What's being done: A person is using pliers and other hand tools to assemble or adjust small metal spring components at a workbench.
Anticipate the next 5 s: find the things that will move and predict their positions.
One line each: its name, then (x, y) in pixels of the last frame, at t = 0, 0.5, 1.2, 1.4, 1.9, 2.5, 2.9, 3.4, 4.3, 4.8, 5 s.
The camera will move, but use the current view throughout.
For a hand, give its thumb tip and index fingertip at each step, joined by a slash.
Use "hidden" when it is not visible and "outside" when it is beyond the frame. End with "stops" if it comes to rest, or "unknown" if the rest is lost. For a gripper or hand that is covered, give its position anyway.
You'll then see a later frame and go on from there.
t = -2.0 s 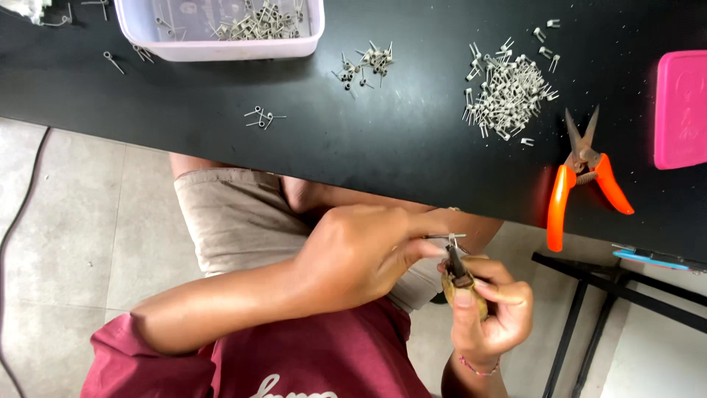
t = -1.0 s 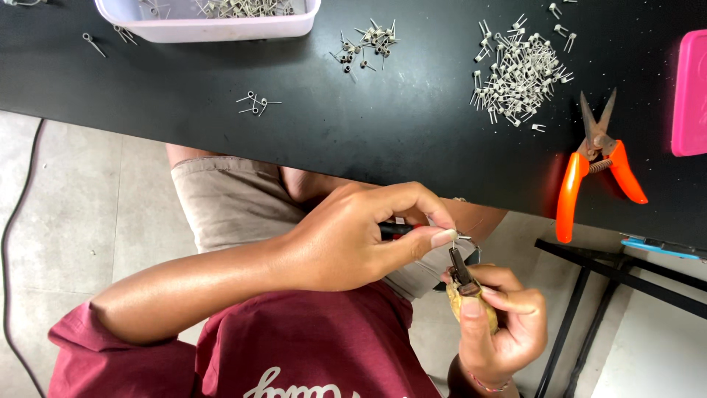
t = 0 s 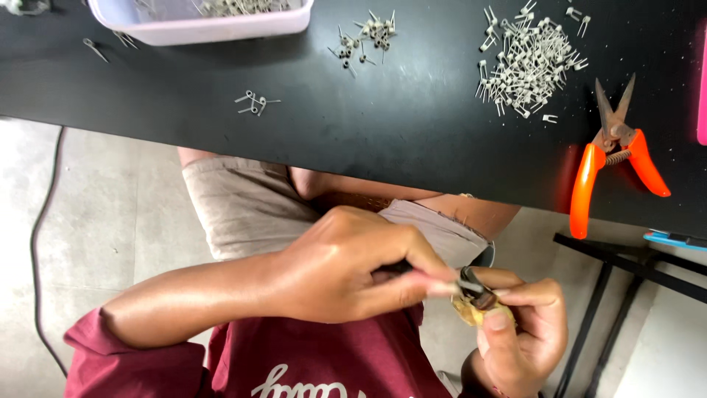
pliers with yellow wrapped handles: (479, 301) (478, 325) (460, 315) (474, 312) (481, 300) (456, 310) (457, 305) (454, 305) (462, 301) (496, 316) (506, 362)
red and black screwdriver: (425, 275) (439, 331) (430, 310) (424, 312) (418, 301) (404, 256) (411, 246) (414, 248) (415, 250) (388, 269) (399, 294)
small metal coil spring: (458, 286) (440, 333) (425, 303) (426, 306) hidden hidden hidden hidden hidden hidden hidden
left hand: (440, 295)/(449, 279) (424, 322)/(428, 316) (425, 286)/(426, 305) (425, 303)/(428, 308) (430, 307)/(445, 282) (443, 270)/(432, 279) (432, 240)/(432, 256) (451, 251)/(441, 257) (452, 255)/(442, 258) (422, 301)/(451, 280) (429, 350)/(456, 316)
right hand: (495, 316)/(505, 302) (494, 341)/(501, 323) (461, 338)/(482, 327) (477, 332)/(497, 322) (489, 315)/(497, 309) (471, 332)/(483, 323) (464, 325)/(486, 316) (463, 322)/(485, 315) (473, 320)/(493, 308) (531, 337)/(537, 296) (489, 367)/(527, 336)

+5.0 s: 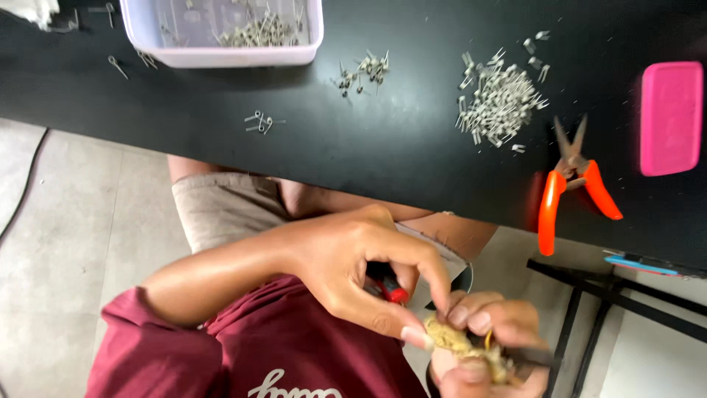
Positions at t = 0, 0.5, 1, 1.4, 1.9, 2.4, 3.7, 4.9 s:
pliers with yellow wrapped handles: (486, 357) (475, 388) (464, 372) (469, 381) (477, 362) (482, 342) hidden (421, 269)
red and black screwdriver: (392, 290) (407, 300) (391, 283) (410, 294) (412, 284) (417, 277) (392, 302) (471, 178)
orange-handled snips: (572, 176) (572, 176) (572, 176) (572, 176) (572, 176) (572, 176) (572, 176) (498, 230)
left hand: (419, 340)/(443, 309) (434, 347)/(426, 324) (386, 355)/(413, 310) (435, 328)/(453, 332) (437, 315)/(456, 331) (441, 318)/(470, 315) (428, 347)/(447, 336) (527, 185)/(532, 184)
right hand: (471, 363)/(504, 332) (434, 362)/(497, 395) (440, 349)/(489, 384) (445, 352)/(489, 385) (457, 352)/(486, 345) (447, 331)/(483, 327) (398, 280)/(406, 258) (508, 267)/(534, 212)

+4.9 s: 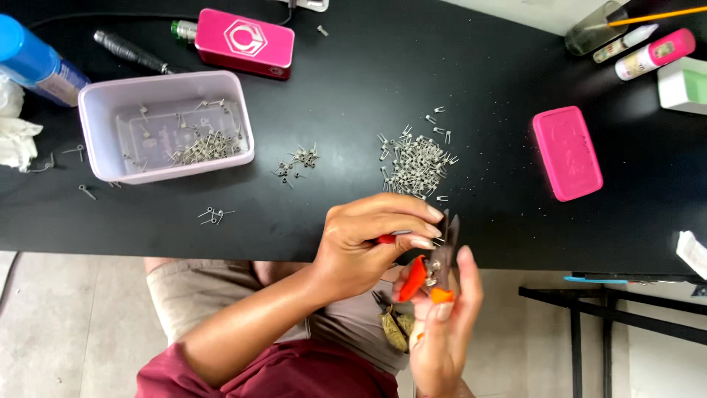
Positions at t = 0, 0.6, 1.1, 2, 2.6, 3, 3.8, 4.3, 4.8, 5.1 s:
red and black screwdriver: (386, 239) (388, 237) (394, 236) (334, 241) (331, 342) (336, 334) (309, 305) (326, 341) (326, 336) (313, 337)
orange-handled snips: (435, 274) (428, 273) (435, 274) (489, 207) stops
small metal coil spring: (435, 240) (436, 234) (443, 235) (387, 227) (358, 223) (358, 223) (374, 276) (389, 324) (397, 331) (401, 334)
left hand: (428, 238)/(434, 236) (415, 219)/(430, 230) (425, 221)/(436, 233) (346, 218)/(348, 207) (351, 348)/(369, 340) (351, 338)/(370, 333) (362, 303)/(344, 275) (361, 317)/(376, 322) (369, 334)/(354, 294) (371, 344)/(343, 301)
right hand: (443, 309)/(462, 254) (435, 307)/(449, 257) (443, 305)/(456, 256) (489, 215)/(512, 194) (386, 242)/(379, 234) (372, 227)/(363, 214) (390, 287)/(387, 279) (399, 332)/(402, 331) (357, 338)/(406, 341) (405, 334)/(413, 343)

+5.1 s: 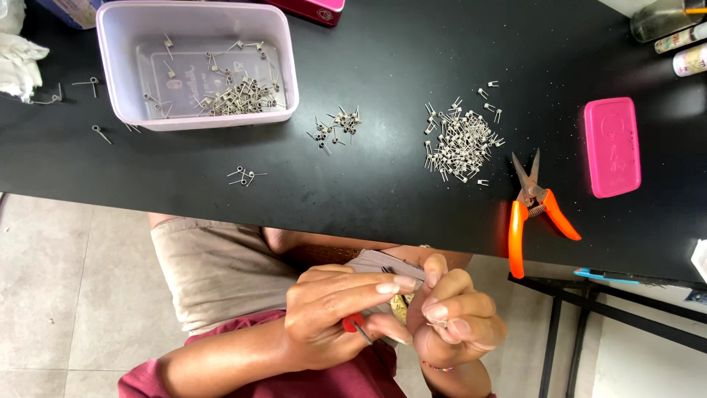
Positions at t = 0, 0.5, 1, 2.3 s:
red and black screwdriver: (353, 322) (330, 308) (324, 308) (324, 305)
small metal coil spring: (437, 324) hidden hidden (386, 195)
left hand: (412, 333)/(390, 288) (376, 306)/(364, 274) (370, 303)/(358, 276) (370, 304)/(360, 274)
right hand: (440, 323)/(450, 334) (426, 265)/(436, 244) (396, 239)/(387, 228) (445, 199)/(439, 191)

